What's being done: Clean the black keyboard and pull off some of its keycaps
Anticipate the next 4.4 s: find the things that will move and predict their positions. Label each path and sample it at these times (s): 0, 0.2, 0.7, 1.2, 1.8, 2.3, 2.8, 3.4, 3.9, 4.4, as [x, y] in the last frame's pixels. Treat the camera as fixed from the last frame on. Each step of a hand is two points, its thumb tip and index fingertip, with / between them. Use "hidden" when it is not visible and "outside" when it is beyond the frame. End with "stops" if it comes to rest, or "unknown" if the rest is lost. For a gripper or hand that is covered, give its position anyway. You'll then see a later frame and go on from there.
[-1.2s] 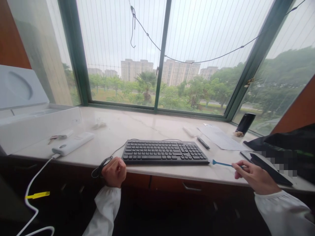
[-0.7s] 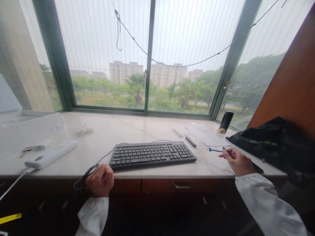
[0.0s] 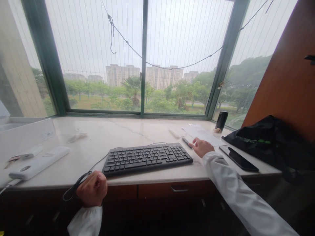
gray stick-shaped prying tool: [188, 142] [186, 141] [185, 136] [192, 142] [187, 134] [183, 131] stops
black keyboard: [148, 159] [148, 159] [148, 159] [151, 157] [143, 156] [139, 157] stops
left hand: [100, 174]/[103, 181] [100, 174]/[103, 181] [105, 164]/[105, 170] [120, 163]/[113, 157] [133, 149]/[130, 147] [174, 149]/[173, 147] stops
right hand: [190, 144]/[194, 144] [184, 142]/[189, 141] [184, 138]/[185, 139] [187, 141]/[190, 142] [180, 132]/[182, 135] [178, 125]/[181, 133] [178, 128]/[181, 135] [180, 129]/[181, 136] unknown

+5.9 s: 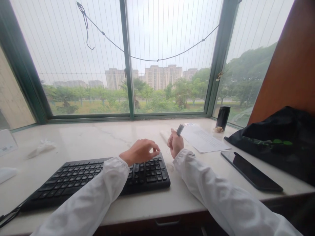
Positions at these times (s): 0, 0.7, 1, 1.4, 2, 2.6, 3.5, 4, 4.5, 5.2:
gray stick-shaped prying tool: [179, 133] [173, 136] [173, 137] [173, 138] [172, 138] [171, 138] [167, 137] stops
left hand: [160, 151]/[161, 152] [160, 157]/[162, 157] stops
right hand: [171, 127]/[175, 137] [166, 131]/[170, 141] [164, 131]/[169, 141] [165, 132]/[169, 140] [164, 132]/[168, 141] [164, 132]/[168, 141] [160, 136]/[165, 144] [158, 137]/[163, 144] [160, 137]/[166, 144] [160, 137]/[165, 143]

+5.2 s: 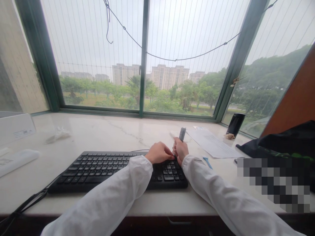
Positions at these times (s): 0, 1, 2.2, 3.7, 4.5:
gray stick-shaped prying tool: [181, 139] [186, 140] [185, 140] [186, 140] [189, 140]
right hand: [174, 138]/[179, 144] [177, 137]/[182, 144] [176, 137]/[182, 146] [180, 135]/[183, 145] [181, 136]/[185, 145]

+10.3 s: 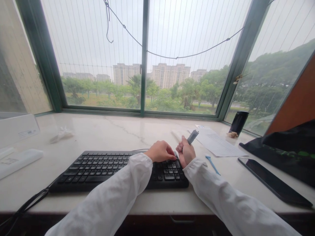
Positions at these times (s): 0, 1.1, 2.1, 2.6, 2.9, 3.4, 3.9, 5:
gray stick-shaped prying tool: [190, 140] [189, 138] [184, 137] [179, 147] [180, 150] [178, 153] [179, 154] [192, 144]
right hand: [182, 133]/[185, 144] [180, 131]/[184, 140] [175, 133]/[181, 142] [173, 158]/[173, 154] [176, 159]/[175, 156] [177, 159]/[176, 157] [176, 159]/[176, 157] [182, 137]/[185, 147]

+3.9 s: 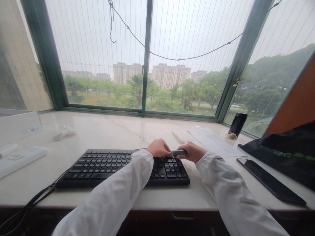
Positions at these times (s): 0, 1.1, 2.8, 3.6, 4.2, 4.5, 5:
gray stick-shaped prying tool: [180, 153] [193, 143] [187, 140] [182, 140] [194, 137] [186, 133] [175, 135]
left hand: [172, 156]/[170, 154] [176, 157]/[176, 156] [178, 159]/[176, 156] [174, 156]/[174, 157] [178, 158]/[175, 157] [175, 156]/[175, 156] [172, 156]/[170, 154]
right hand: [177, 157]/[177, 156] [183, 137]/[186, 146] [179, 137]/[183, 145] [174, 137]/[176, 145] [184, 134]/[188, 141] [178, 130]/[185, 138] [168, 136]/[175, 140]

